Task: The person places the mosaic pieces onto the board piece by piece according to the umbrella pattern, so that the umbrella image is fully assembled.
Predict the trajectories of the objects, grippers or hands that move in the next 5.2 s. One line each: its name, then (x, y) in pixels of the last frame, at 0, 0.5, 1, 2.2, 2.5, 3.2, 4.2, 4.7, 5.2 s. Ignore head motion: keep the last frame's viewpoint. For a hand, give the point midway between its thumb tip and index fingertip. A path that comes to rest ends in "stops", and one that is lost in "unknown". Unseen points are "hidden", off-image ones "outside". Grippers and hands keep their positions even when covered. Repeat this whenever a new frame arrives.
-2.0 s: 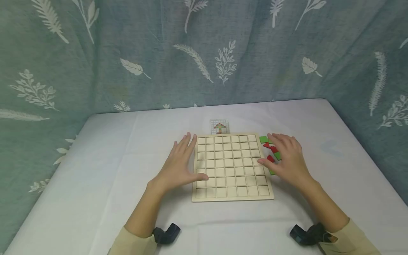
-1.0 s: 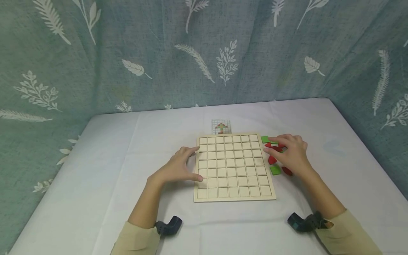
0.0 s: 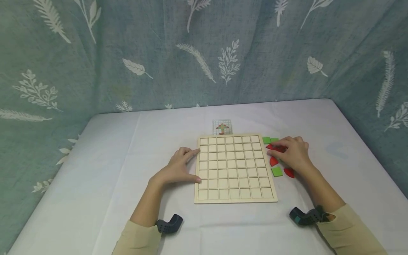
red triangle mosaic piece: (270, 147) (270, 147) (269, 148) (246, 147) (241, 146) (229, 146) stops
right hand: (263, 148) (262, 148) (261, 148) (238, 147) (232, 146) (220, 146) (221, 148) (224, 148) (233, 152)

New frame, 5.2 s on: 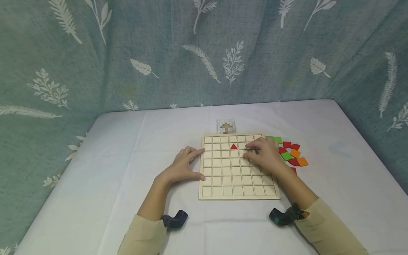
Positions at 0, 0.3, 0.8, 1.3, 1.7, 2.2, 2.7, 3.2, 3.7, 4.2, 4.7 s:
red quarter-circle mosaic piece: (277, 159) (277, 159) (277, 159) (277, 159) (277, 159) (275, 159) (277, 159) (270, 158) (261, 156) (252, 154) (242, 152)
right hand: (236, 150) (239, 154) (253, 155) (264, 158) (267, 158) (267, 159) (269, 160) (263, 160) (255, 158) (246, 156) (236, 153)

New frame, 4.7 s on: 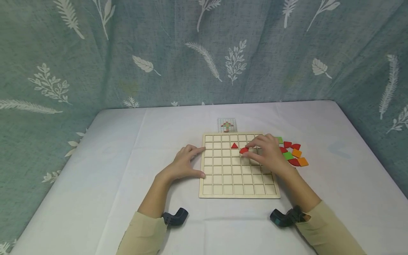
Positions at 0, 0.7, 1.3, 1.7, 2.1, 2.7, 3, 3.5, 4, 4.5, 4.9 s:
red quarter-circle mosaic piece: (244, 151) (231, 150) (227, 152) stops
right hand: (237, 152) (223, 152) (219, 152) (219, 153) (220, 153) (228, 154) (233, 153) (245, 152) (260, 150) (272, 149) (272, 149)

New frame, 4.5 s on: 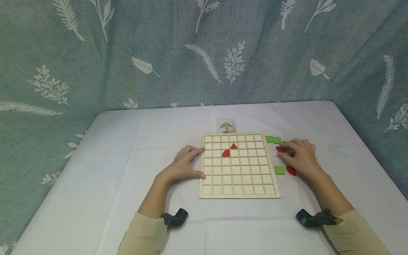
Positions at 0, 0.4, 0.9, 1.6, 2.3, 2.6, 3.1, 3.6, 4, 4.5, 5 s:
red quarter-circle mosaic piece: (280, 149) (280, 149) (278, 148) (269, 148) (254, 149) (249, 149) (243, 150) stops
right hand: (271, 149) (271, 149) (269, 149) (258, 149) (245, 150) (240, 151) (233, 151) (233, 153) (233, 153) (239, 149) (250, 148)

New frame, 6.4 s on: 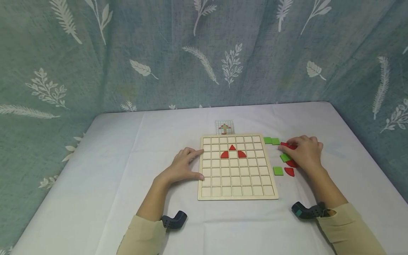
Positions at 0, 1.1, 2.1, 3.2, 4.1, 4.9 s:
red quarter-circle mosaic piece: (284, 145) (286, 144) (270, 150) (253, 160) stops
right hand: (277, 144) (276, 143) (259, 151) (243, 160) (242, 161) (245, 158)

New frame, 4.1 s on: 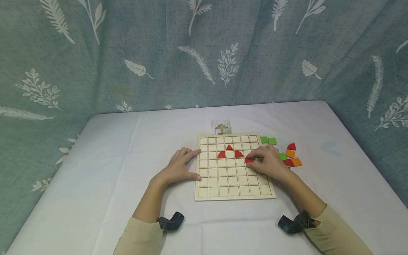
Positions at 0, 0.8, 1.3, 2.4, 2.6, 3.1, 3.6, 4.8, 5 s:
red quarter-circle mosaic piece: (291, 147) (291, 147) (291, 147) (291, 147) (291, 147) (291, 147) (291, 146) (275, 143) (269, 144)
right hand: (239, 161) (242, 158) (251, 152) (271, 143) (275, 143) (286, 142) (286, 145) (270, 144) (265, 145)

